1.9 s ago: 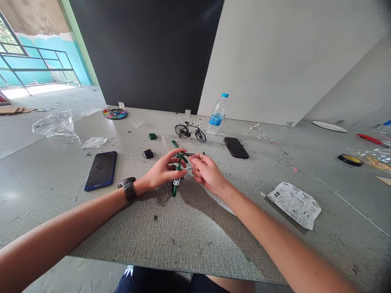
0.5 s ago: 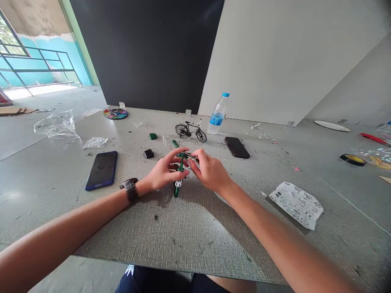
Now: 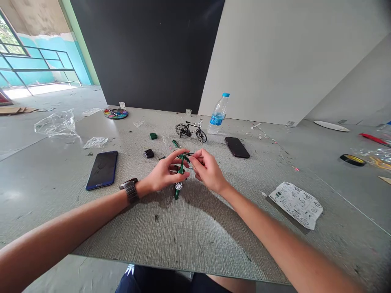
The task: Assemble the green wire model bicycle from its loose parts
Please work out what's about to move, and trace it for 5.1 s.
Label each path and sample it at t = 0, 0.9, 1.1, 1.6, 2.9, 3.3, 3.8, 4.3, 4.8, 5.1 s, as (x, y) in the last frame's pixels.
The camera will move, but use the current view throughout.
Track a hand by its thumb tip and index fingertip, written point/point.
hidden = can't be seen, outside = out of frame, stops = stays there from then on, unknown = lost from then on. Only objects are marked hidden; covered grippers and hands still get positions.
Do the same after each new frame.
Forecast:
green wire model bicycle: (180, 175) (180, 173) (180, 173) (180, 176) (180, 176) (179, 174) (176, 171) (179, 170) (182, 167) (181, 167)
left hand: (189, 175)/(189, 153) (189, 177)/(193, 150) (191, 179)/(191, 150) (191, 181)/(190, 152) (190, 179)/(188, 153) (187, 171)/(184, 151) (176, 166)/(187, 154) (178, 167)/(181, 163) (182, 159)/(183, 160) (181, 158)/(181, 163)
right hand: (189, 156)/(194, 161) (190, 158)/(189, 159) (192, 159)/(192, 159) (189, 159)/(191, 162) (188, 157)/(193, 162) (199, 152)/(197, 153) (195, 156)/(191, 148) (187, 163)/(190, 159) (189, 159)/(193, 156) (188, 158)/(192, 156)

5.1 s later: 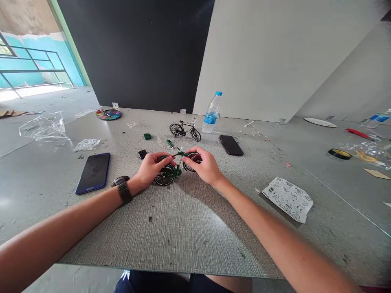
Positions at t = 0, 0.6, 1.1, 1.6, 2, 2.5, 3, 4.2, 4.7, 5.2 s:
green wire model bicycle: (175, 166) (169, 159) (170, 160) (172, 162) (168, 160) (171, 157) (169, 159) (165, 158) stops
small silver model handlebar: (186, 162) (186, 162) (186, 162) (186, 162) (186, 162) (186, 162) (186, 162) (176, 162) (174, 160) (174, 160)
left hand: (174, 157)/(175, 162) (167, 152)/(167, 153) (167, 154)/(168, 155) (169, 155)/(170, 156) (163, 153)/(164, 148) (177, 167)/(180, 164) (174, 158)/(179, 153) (177, 162)/(168, 155) (177, 161)/(172, 155) (173, 155)/(174, 155)
right hand: (182, 157)/(186, 155) (197, 155)/(193, 154) (198, 159)/(192, 156) (198, 157)/(197, 158) (200, 152)/(198, 153) (179, 164)/(180, 159) (198, 175)/(198, 174) (177, 160)/(179, 162) (178, 161)/(183, 163) (178, 160)/(180, 162)

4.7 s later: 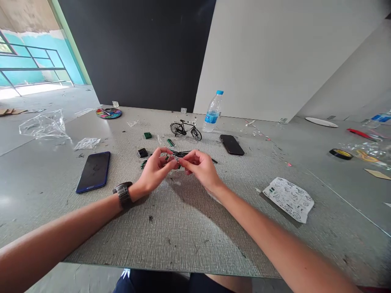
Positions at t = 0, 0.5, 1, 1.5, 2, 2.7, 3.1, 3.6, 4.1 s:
small silver model handlebar: (175, 160) (175, 159) (176, 161) (178, 161) (179, 164) (178, 165) (180, 165) (186, 170) (186, 175)
small black-handled screwdriver: (213, 160) (213, 160) (213, 160) (213, 160) (213, 160) (213, 160) (213, 160) (208, 160) (205, 159)
left hand: (178, 161)/(172, 155) (173, 154)/(174, 154) (174, 154)/(176, 156) (176, 156)/(174, 159) (178, 160)/(179, 164) (178, 163)/(180, 167) (180, 162)/(179, 165) (183, 168)/(185, 167) (184, 172)/(186, 171)
right hand: (179, 160)/(184, 162) (179, 159)/(181, 161) (180, 159)/(183, 163) (180, 158)/(186, 161) (179, 160)/(185, 162) (179, 163)/(176, 165) (182, 159)/(179, 163) (210, 157)/(208, 155) (203, 163)/(205, 165)

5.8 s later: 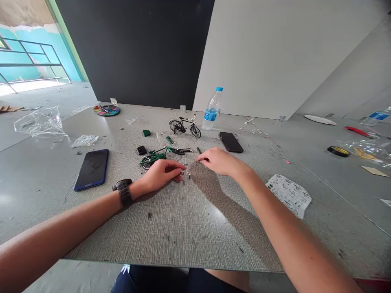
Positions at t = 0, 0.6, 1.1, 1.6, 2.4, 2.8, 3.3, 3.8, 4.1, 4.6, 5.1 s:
small silver model handlebar: (186, 173) (186, 174) (186, 173) (184, 170) (176, 159) stops
small black-handled screwdriver: (197, 161) (195, 162) (195, 162) (197, 158) (187, 159) (184, 159) stops
left hand: (182, 171)/(186, 170) (183, 171)/(186, 170) (183, 170)/(186, 169) (182, 169)/(184, 167) (175, 156)/(178, 152) (175, 158)/(174, 148) (176, 159)/(173, 149) (178, 161)/(173, 152) (179, 162)/(173, 153) (178, 161)/(172, 155) (180, 162)/(173, 156)
right hand: (203, 160)/(194, 162) (200, 161)/(192, 163) (201, 161)/(192, 163) (197, 157)/(189, 159) (186, 158)/(176, 156) (187, 157)/(177, 155) (185, 159)/(176, 156) (185, 159)/(178, 156) (183, 159)/(179, 159) stops

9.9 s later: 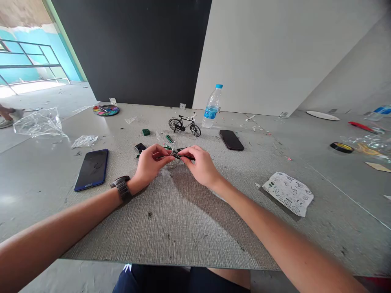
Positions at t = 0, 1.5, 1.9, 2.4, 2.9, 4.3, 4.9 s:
green wire model bicycle: (158, 153) (158, 153) (158, 153) (158, 153) (163, 153) (175, 165) (178, 168)
small silver model handlebar: (173, 155) (174, 156) (175, 155) (179, 158) (183, 154) (182, 149) (183, 150)
small black-handled screwdriver: (182, 157) (182, 156) (206, 146) (210, 146) (210, 146) hidden hidden
left hand: (175, 157)/(166, 156) (176, 162)/(166, 162) (175, 157)/(169, 154) (176, 159)/(170, 152) (160, 141)/(162, 147) (177, 172)/(179, 158) (180, 174)/(182, 161)
right hand: (183, 157)/(178, 156) (182, 159)/(183, 153) (206, 147)/(203, 145) (176, 165)/(175, 153) (182, 155)/(179, 154) (188, 148)/(182, 148) (185, 149)/(185, 148)

